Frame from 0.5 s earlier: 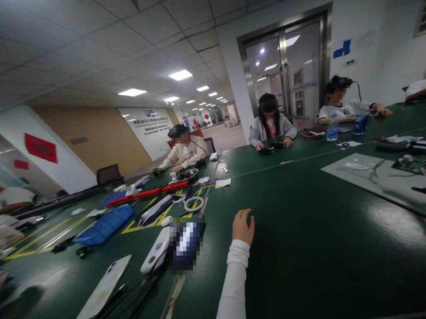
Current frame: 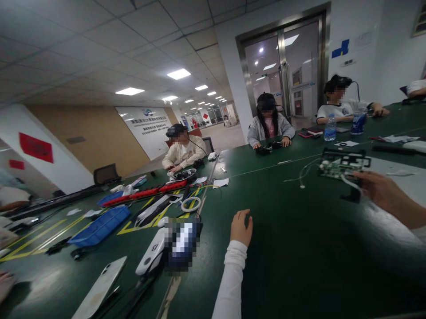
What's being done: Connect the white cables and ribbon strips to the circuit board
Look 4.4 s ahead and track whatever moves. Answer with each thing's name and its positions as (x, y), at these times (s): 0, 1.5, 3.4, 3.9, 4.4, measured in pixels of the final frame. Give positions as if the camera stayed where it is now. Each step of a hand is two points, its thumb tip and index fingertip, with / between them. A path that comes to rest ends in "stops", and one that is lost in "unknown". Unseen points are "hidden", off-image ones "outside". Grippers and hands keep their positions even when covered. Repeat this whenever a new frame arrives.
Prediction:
long white ribbon strip: hidden (253, 215) hidden (218, 235) (218, 235)
left hand: (250, 218)/(251, 211) (238, 213)/(236, 215) (226, 223)/(221, 215) (280, 241)/(270, 213) (294, 244)/(278, 202)

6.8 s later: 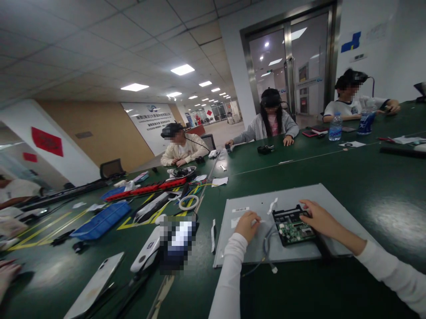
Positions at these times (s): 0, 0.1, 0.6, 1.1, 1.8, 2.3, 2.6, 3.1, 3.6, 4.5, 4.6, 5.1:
green circuit board in black frame with cables: (295, 228) (294, 228) (292, 229) (292, 229) (292, 229) (292, 229) (286, 232) (289, 227) (284, 218) stops
long white ribbon strip: (214, 236) (214, 236) (214, 236) (214, 236) (214, 223) (214, 215) (235, 217) stops
short white ribbon strip: (258, 220) (256, 219) (242, 210) (243, 216) stops
white ribbon strip: (272, 206) (272, 206) (269, 210) (261, 196) (246, 226) (248, 221) stops
left hand: (257, 224)/(261, 222) (256, 222)/(260, 221) (241, 213)/(242, 210) (239, 219)/(241, 215) (221, 227)/(218, 224) (218, 225)/(219, 219) (232, 222)/(236, 213) (233, 222)/(235, 215) (233, 223)/(233, 216) (237, 223)/(237, 219) (240, 222)/(239, 219) (239, 226)/(238, 222)
right hand: (303, 216)/(299, 202) (302, 213)/(298, 203) (274, 205)/(268, 207) (266, 197)/(264, 197) (249, 219)/(246, 218) (257, 213)/(252, 209) (295, 246)/(278, 215) (300, 246)/(285, 209) (296, 234)/(279, 204) (297, 215)/(294, 205) stops

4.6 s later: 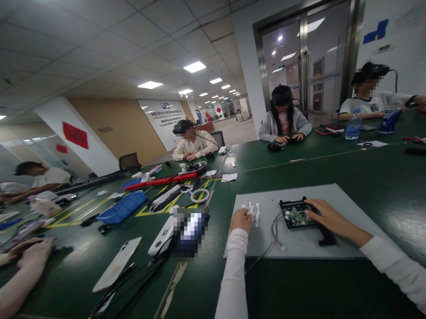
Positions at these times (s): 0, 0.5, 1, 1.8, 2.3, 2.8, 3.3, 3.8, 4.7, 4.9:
long white ribbon strip: (246, 210) (246, 209) (245, 209) (245, 209) hidden hidden hidden (244, 222) stops
white ribbon strip: (258, 214) (258, 214) (258, 214) (258, 214) (258, 210) (259, 212) (259, 214) (283, 221) (275, 222) (275, 223)
left hand: (249, 216)/(248, 213) (248, 219)/(247, 215) (245, 216)/(245, 212) (247, 218)/(247, 212) (259, 218)/(256, 216) (258, 216)/(258, 215) (260, 216)/(262, 215) (280, 221)/(282, 221) (265, 217)/(267, 212) (264, 219)/(268, 214)
right hand: (308, 212)/(304, 202) (308, 212)/(304, 202) (308, 212)/(304, 201) (308, 211)/(305, 201) (308, 210)/(304, 201) (308, 209)/(304, 201) (308, 211)/(303, 202) (291, 226)/(284, 220) (288, 227)/(284, 229) (288, 229)/(285, 233)

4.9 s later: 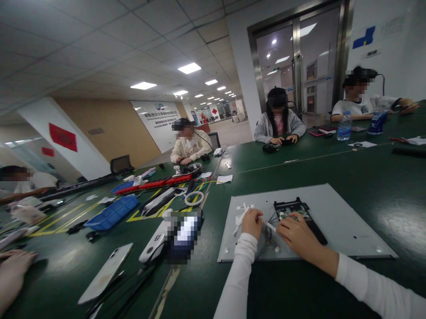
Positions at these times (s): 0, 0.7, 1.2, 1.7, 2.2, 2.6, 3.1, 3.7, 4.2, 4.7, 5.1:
long white ribbon strip: (236, 229) (236, 229) (236, 229) (236, 229) (236, 229) (236, 229) (236, 229) (244, 215) (247, 211) (252, 208) (249, 210)
left hand: (259, 221)/(263, 217) (261, 222)/(266, 218) (265, 223)/(262, 221) (269, 225)/(264, 221) (273, 228)/(265, 223) (277, 232)/(265, 223) (279, 235)/(265, 223) (244, 221)/(243, 216) (245, 220)/(248, 213) (251, 214)/(252, 211) (248, 213)/(249, 212)
right hand: (282, 232)/(279, 235) (282, 234)/(279, 235) (282, 232)/(278, 232) (282, 233)/(279, 233) (285, 233)/(279, 232) (286, 233)/(280, 233) (286, 235)/(277, 233) (286, 236)/(280, 238) (286, 237)/(278, 237) (261, 219)/(260, 216) (257, 212)/(256, 206)

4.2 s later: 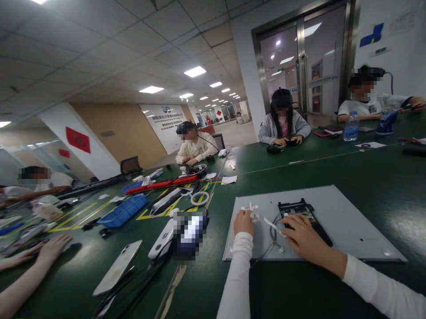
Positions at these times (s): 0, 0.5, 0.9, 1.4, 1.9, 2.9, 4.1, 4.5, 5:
long white ribbon strip: (252, 210) (257, 207) (254, 208) (248, 208) (252, 206) (309, 223) (320, 222) stops
left hand: (249, 219)/(252, 212) (255, 214)/(256, 211) (253, 213)/(253, 211) (242, 211)/(243, 207) (249, 211)/(251, 207) (294, 231)/(300, 229) (312, 245)/(312, 235) (315, 245)/(314, 232) (318, 245)/(316, 230)
right hand: (290, 236)/(282, 236) (265, 219)/(264, 215) (261, 211)/(260, 206) (258, 211)/(256, 212) (258, 207)/(255, 202) (326, 217)/(324, 218) (332, 215)/(332, 215) (330, 215)/(331, 215) (331, 218)/(328, 217)

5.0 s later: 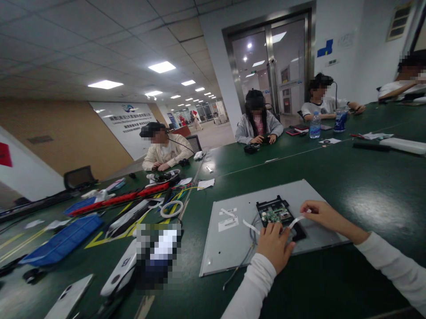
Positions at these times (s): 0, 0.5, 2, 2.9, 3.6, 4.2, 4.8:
left hand: (295, 245)/(292, 229) (295, 245)/(292, 230) (290, 241)/(288, 235) (288, 240)/(287, 237) (289, 239)/(286, 238) (287, 239)/(284, 239) (242, 219)/(246, 215)

